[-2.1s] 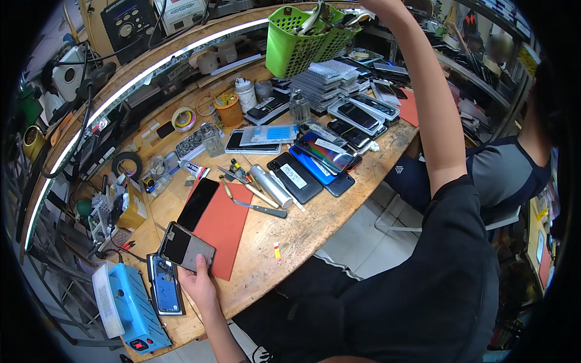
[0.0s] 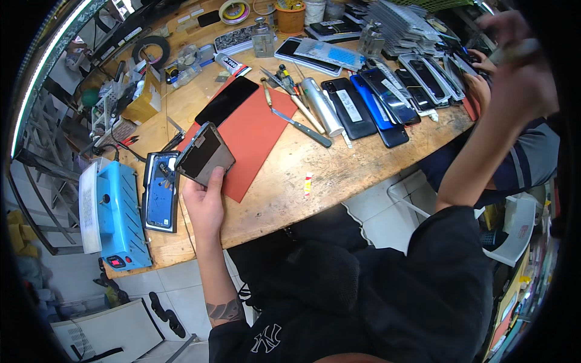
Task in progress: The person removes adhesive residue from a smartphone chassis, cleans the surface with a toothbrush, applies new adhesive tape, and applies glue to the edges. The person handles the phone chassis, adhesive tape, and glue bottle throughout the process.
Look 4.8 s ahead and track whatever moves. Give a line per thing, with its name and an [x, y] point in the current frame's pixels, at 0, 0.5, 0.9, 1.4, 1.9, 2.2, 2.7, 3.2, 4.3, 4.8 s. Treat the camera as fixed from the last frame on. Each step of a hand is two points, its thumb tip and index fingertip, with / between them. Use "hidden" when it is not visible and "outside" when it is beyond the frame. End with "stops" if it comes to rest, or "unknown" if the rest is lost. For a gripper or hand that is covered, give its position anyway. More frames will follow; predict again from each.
phone chassis frame: [205, 156] [212, 160] [212, 161] [209, 160] [204, 157] [202, 157] [234, 187] [237, 185] [226, 167] [233, 169]
green and white toothbrush: hidden [390, 38] [384, 42] [389, 38] [391, 30] [402, 34] [244, 139] [247, 131] [250, 132] [262, 171]
left hand: [219, 166]/[215, 155] [222, 170]/[218, 156] [222, 168]/[219, 156] [220, 168]/[216, 156] [213, 166]/[211, 158] [212, 170]/[199, 149] [238, 192]/[211, 155] [239, 188]/[218, 151] [230, 170]/[203, 139] [234, 167]/[206, 143]

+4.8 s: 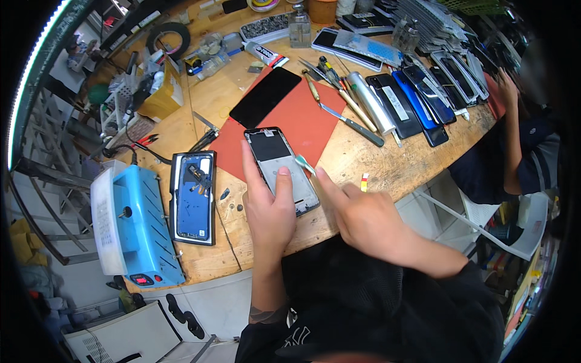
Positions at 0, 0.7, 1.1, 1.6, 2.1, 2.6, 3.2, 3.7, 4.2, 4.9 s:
phone chassis frame: [281, 171] [276, 167] [246, 141] [234, 170] [241, 202] [244, 205] [244, 205] [250, 191] [296, 211] [279, 184]
green and white toothbrush: [312, 172] [303, 158] [322, 172] [295, 167] [305, 194] [268, 165] [291, 158] [314, 181] [295, 167] [318, 189]
left hand: [282, 168]/[246, 141] [278, 174]/[242, 140] [252, 150]/[209, 136] [251, 172]/[211, 166] [238, 203]/[192, 191] [242, 209]/[199, 197] [244, 207]/[199, 193] [241, 213]/[223, 186] [278, 206]/[277, 191] [258, 172]/[262, 177]
right hand: [339, 208]/[322, 167] [330, 196]/[313, 157] [347, 207]/[330, 173] [324, 194]/[301, 167] [330, 218]/[304, 178] [307, 208]/[280, 167] [325, 191]/[305, 159] [345, 220]/[326, 183] [326, 194]/[305, 164] [330, 197]/[308, 169]

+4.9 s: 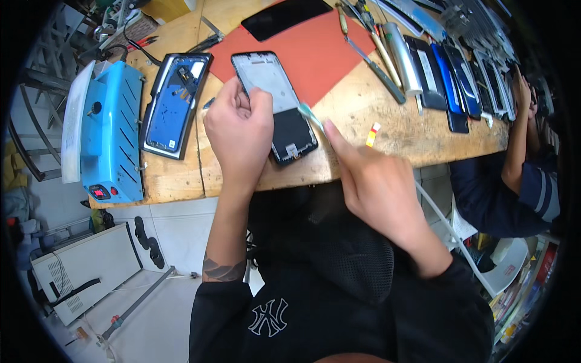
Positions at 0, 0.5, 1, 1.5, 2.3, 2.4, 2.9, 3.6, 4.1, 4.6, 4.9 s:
phone chassis frame: [275, 107] [273, 105] [272, 102] [257, 104] [259, 98] [258, 98] [263, 100] [269, 103] [282, 117] stops
green and white toothbrush: [319, 124] [308, 111] [326, 144] [316, 152] [318, 146] [304, 156] [281, 69] [312, 80] [305, 69] [359, 66] [345, 58]
left hand: [255, 88]/[259, 95] [252, 85]/[258, 92] [249, 88]/[256, 83] [237, 89]/[241, 82] [236, 82]/[241, 82] [237, 84]/[241, 78] [242, 84]/[250, 78] [243, 82]/[253, 72] [256, 85]/[275, 86] [254, 86]/[264, 86] [247, 87]/[260, 88]
right hand: [330, 139]/[314, 98] [336, 158]/[321, 114] [355, 186]/[340, 150] [336, 194]/[326, 151] [344, 193]/[328, 151] [341, 191]/[323, 148] [311, 112]/[293, 74] [333, 102]/[314, 72] [354, 89]/[322, 53] [374, 91]/[354, 53] [372, 88]/[350, 52]

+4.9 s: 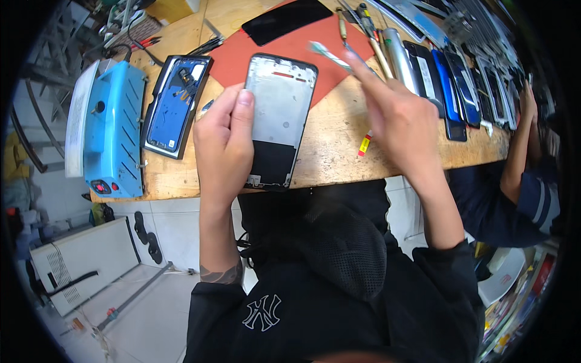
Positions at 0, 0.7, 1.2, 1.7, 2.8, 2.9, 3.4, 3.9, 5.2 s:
phone chassis frame: [277, 122] [249, 110] [222, 76] [237, 95] [266, 146] [266, 137] [260, 99] [273, 89] [282, 67]
green and white toothbrush: [342, 64] [296, 53] [300, 125] [312, 113] [311, 121] [312, 100] [325, 82] [273, 70] [394, 44]
left hand: [244, 92]/[257, 92] [214, 82]/[228, 81] [190, 60]/[211, 63] [225, 101]/[205, 96] [240, 153]/[235, 128] [242, 144]/[237, 120] [238, 114]/[230, 86] [235, 103]/[243, 79] [249, 111]/[252, 88]
right hand: [369, 94]/[347, 58] [346, 102]/[319, 61] [329, 160]/[305, 124] [334, 153]/[320, 115] [341, 163]/[321, 123] [341, 146]/[322, 103] [356, 134]/[331, 93] [329, 112]/[286, 77] [405, 58]/[397, 34]

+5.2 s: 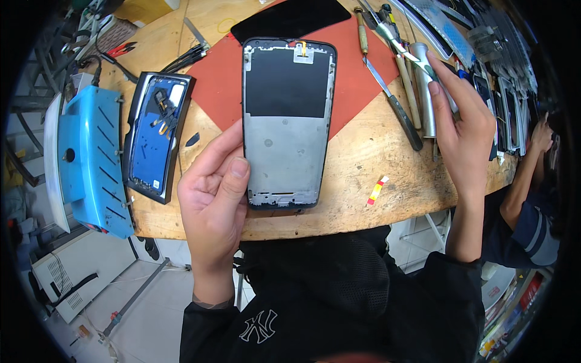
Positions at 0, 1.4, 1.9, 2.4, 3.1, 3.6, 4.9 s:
phone chassis frame: [287, 123] [285, 167] stops
phone display panel with orange flex cable: [290, 18] [279, 26] outside [182, 13] [204, 43] [202, 28] [308, 150]
thin blue film strip: hidden hidden [318, 28] [252, 125] [261, 164] [275, 120] hidden
left hand: [243, 160]/[245, 119] [204, 38]/[203, 24] [174, 18]/[202, 7] [215, 33]/outside [225, 43]/[255, 8] [233, 58]/[217, 8] [265, 176]/[270, 174]
right hand: [435, 87]/[430, 56] [303, 47]/[278, 12] outside outside outside [438, 231]/[451, 228] [342, 110]/[339, 92]

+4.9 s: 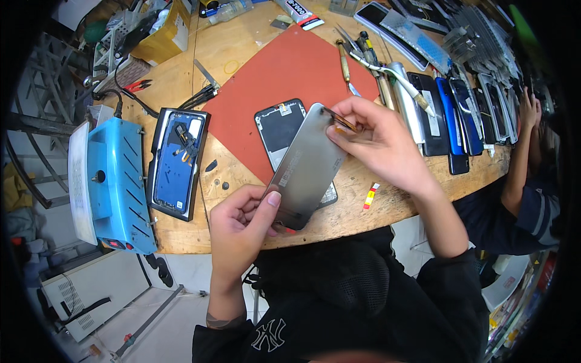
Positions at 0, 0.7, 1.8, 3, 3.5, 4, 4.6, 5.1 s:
phone display panel with orange flex cable: [307, 167] [304, 160] [303, 162] [305, 168] [318, 171] [300, 164] [220, 154] [287, 171]
thin blue film strip: hidden hidden [320, 109] [311, 113] [310, 150] [413, 265] hidden hidden
left hand: [274, 192]/[278, 191] [273, 153]/[262, 153] [292, 103]/[296, 98] [295, 123]/[296, 114] [313, 150]/[315, 142] [400, 260]/[407, 253] [396, 222]/[397, 213] [374, 274]/[380, 256]
right hand: [332, 132]/[329, 117] [320, 98]/[329, 101] [307, 94]/[318, 105] [308, 94]/[318, 103] [307, 94]/[319, 103] [302, 93]/[303, 87] [216, 103]/[216, 86] [285, 115]/[280, 104]

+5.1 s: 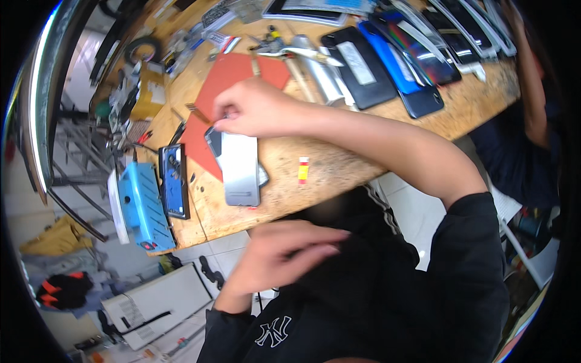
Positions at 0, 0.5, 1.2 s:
phone display panel with orange flex cable: [240, 168] [250, 160] [183, 155]
left hand: [325, 252]/[333, 233] [251, 175]/[224, 152] [175, 156]/[175, 142]
right hand: [219, 128]/[219, 120] [270, 139]/[280, 124] [206, 143]/[202, 112]

